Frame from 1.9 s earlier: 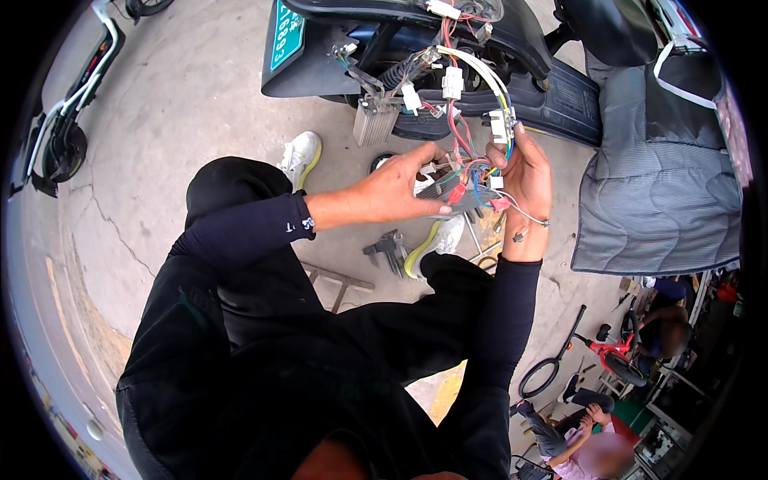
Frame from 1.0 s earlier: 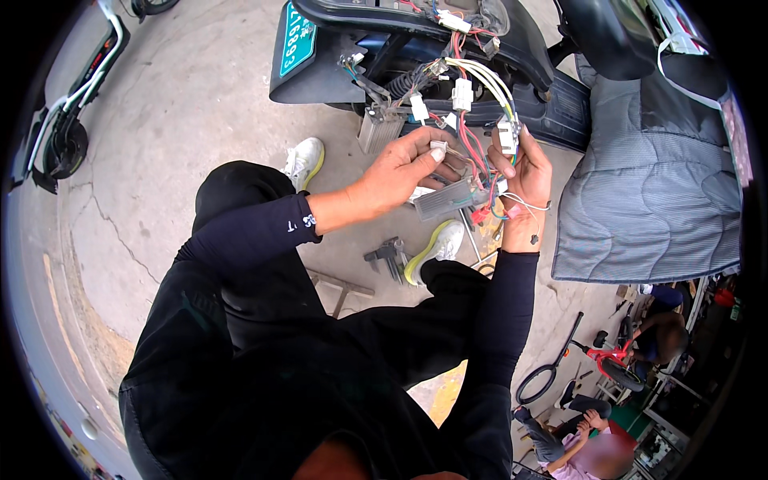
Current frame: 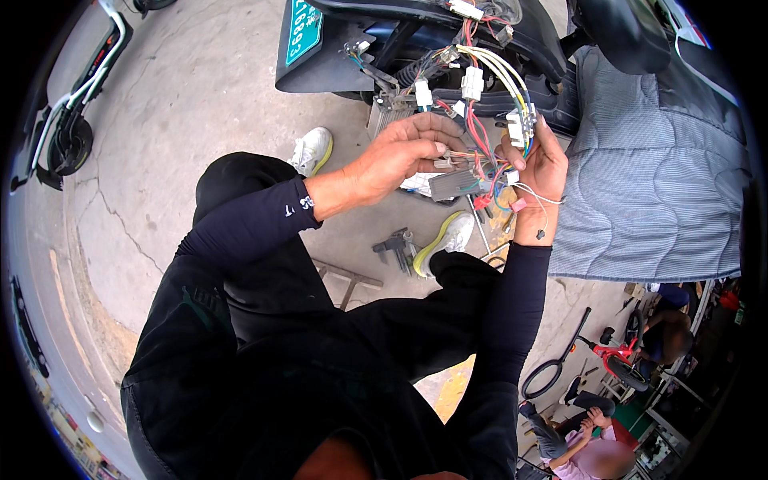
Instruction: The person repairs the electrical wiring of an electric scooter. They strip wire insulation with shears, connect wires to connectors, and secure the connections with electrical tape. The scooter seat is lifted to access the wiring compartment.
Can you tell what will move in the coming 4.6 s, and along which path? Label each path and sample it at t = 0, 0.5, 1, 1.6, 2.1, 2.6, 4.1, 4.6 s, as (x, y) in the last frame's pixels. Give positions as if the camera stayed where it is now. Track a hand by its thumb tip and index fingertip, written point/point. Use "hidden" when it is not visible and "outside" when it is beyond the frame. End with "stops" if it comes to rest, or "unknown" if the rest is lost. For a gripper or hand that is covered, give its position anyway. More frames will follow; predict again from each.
grey controller with multicoloured wiring harness and connectors: (490, 167) (486, 164) (460, 167) (443, 167) (452, 167) (461, 174) (454, 165) (438, 156)
left hand: (442, 147)/(460, 135) (461, 185)/(470, 148) (440, 193)/(456, 145) (426, 185)/(445, 121) (422, 179)/(436, 108) (426, 204)/(439, 151) (432, 143)/(448, 152) (417, 119)/(432, 124)
right hand: (543, 120)/(519, 111) (530, 121)/(505, 109) (507, 129)/(482, 119) (474, 154)/(453, 151) (469, 169)/(472, 151) (479, 165)/(467, 148) (474, 154)/(461, 141) (473, 166)/(481, 148)

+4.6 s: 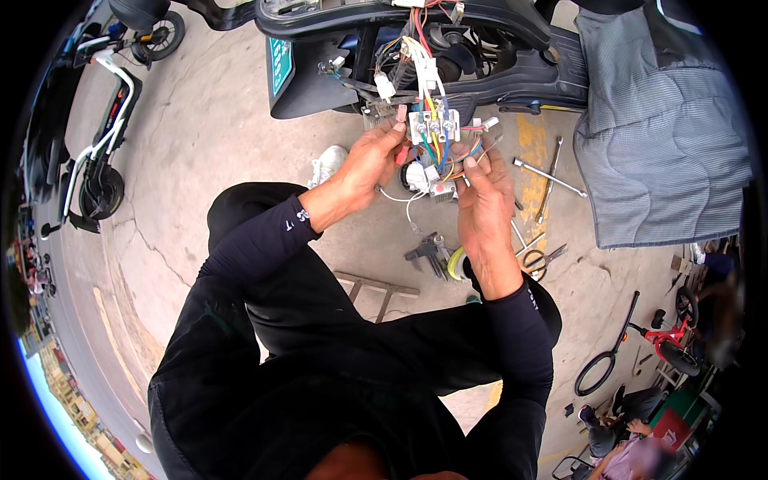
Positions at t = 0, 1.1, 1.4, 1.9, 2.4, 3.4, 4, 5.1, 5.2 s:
grey controller with multicoloured wiring harness and connectors: (434, 154) (463, 146) (448, 172) (444, 137) (426, 149) (463, 139) (441, 142) (431, 127) (430, 128)
left hand: (405, 120)/(425, 122) (440, 132)/(474, 107) (449, 161)/(491, 137) (400, 181)/(421, 153) (381, 175)/(381, 168) (366, 50)/(382, 76) (436, 21)/(453, 42) (437, 53)/(449, 77) (436, 54)/(447, 78)
right hand: (468, 156)/(480, 136) (486, 148)/(480, 138) (475, 155)/(464, 150) (431, 180)/(429, 176) (413, 211)/(427, 200) (518, 124)/(502, 123) (477, 128)/(466, 135) (455, 102)/(450, 110) (453, 103)/(450, 111)

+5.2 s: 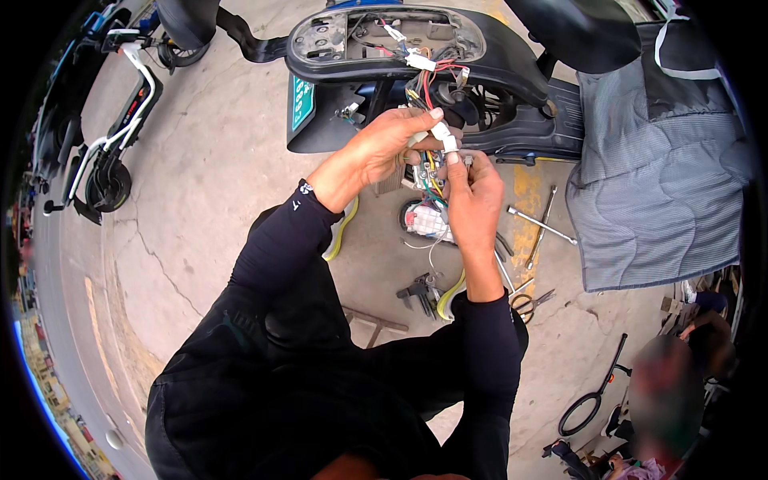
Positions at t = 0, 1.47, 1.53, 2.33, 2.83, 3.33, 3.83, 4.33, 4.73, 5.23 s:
grey controller with multicoloured wiring harness and connectors: (430, 178) (433, 178) (434, 176) (435, 176) (431, 173) (429, 173) (431, 186) (429, 192) (421, 195) (433, 187)
left hand: (441, 111)/(450, 133) (443, 116)/(449, 129) (442, 116)/(449, 129) (448, 118)/(450, 132) (445, 114)/(441, 133) (447, 116)/(442, 136) (407, 140)/(407, 151) (415, 181)/(416, 182) (409, 178)/(421, 181) (425, 180)/(429, 185)
right hand: (452, 157)/(449, 163) (455, 158)/(453, 162) (456, 159)/(454, 164) (457, 153)/(460, 158) (447, 155)/(460, 143) (447, 151)/(457, 136) (450, 164)/(457, 147) (462, 169)/(470, 150) (417, 175)/(412, 174) (435, 206)/(441, 195)

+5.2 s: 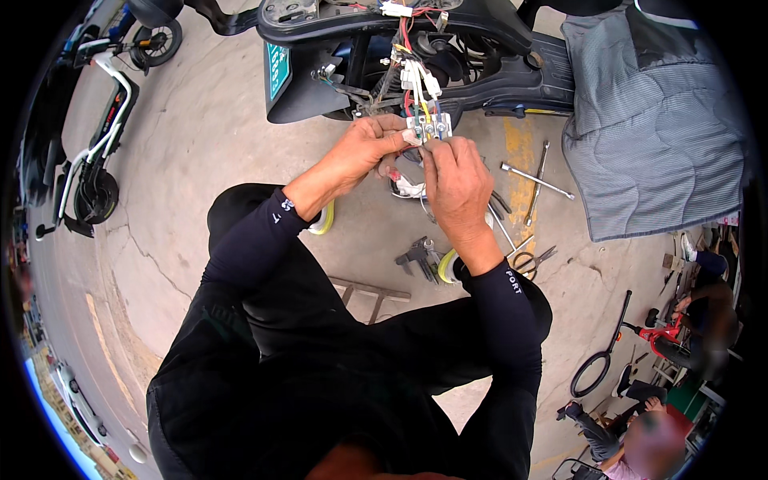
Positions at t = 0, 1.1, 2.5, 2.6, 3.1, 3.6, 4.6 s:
grey controller with multicoloured wiring harness and connectors: (422, 137) (421, 131) (421, 121) stops
grey and pink quilted scooter wind cover: (652, 120) (652, 120) (685, 89) (678, 78) (692, 99) (684, 95) (657, 139)
left hand: (413, 133)/(418, 139) (414, 131)/(413, 129) (445, 260)/(443, 255) (440, 250)/(437, 244) (442, 248)/(442, 242) (427, 248)/(433, 240) (423, 269)/(431, 256)
right hand: (427, 159)/(432, 147) (464, 147)/(461, 146) unknown

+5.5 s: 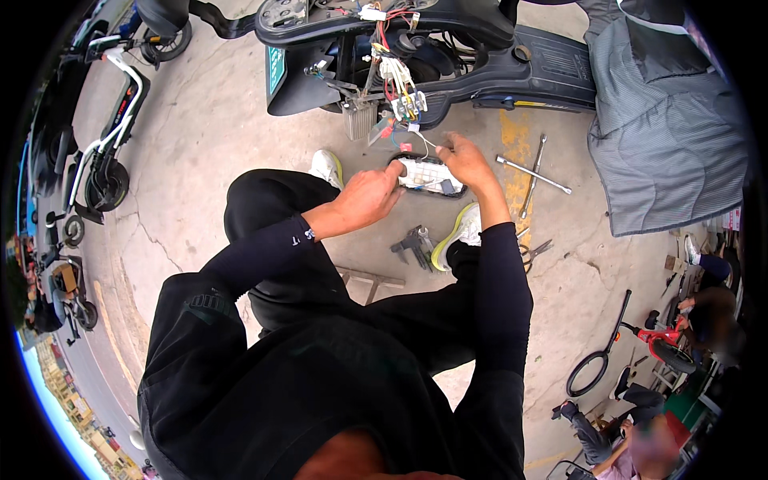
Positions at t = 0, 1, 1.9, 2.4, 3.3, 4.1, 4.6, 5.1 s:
left hand: (398, 193)/(397, 178) (399, 152)/(404, 141) (405, 149)/(410, 142) stops
right hand: (441, 146)/(445, 137) (421, 149)/(418, 157) (428, 133)/(425, 143) (427, 135)/(420, 143) (425, 136)/(421, 141) stops

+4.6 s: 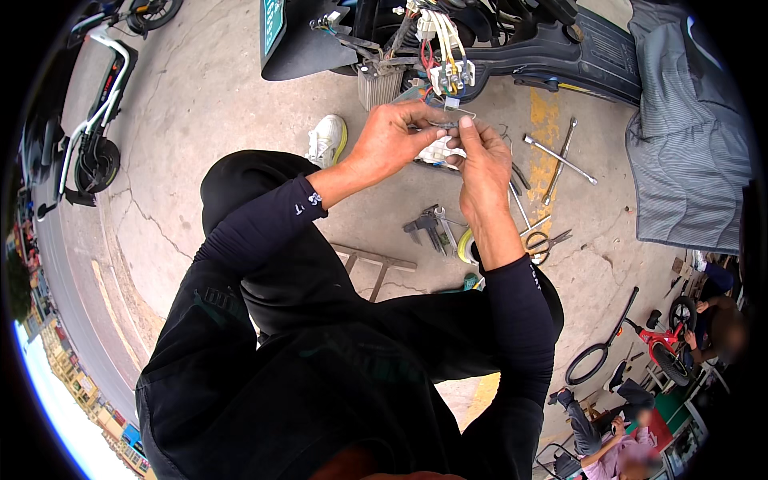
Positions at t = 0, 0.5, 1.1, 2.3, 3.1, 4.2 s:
left hand: (440, 132)/(445, 120) (442, 130)/(447, 122) (456, 135)/(458, 124) (450, 129)/(452, 122) stops

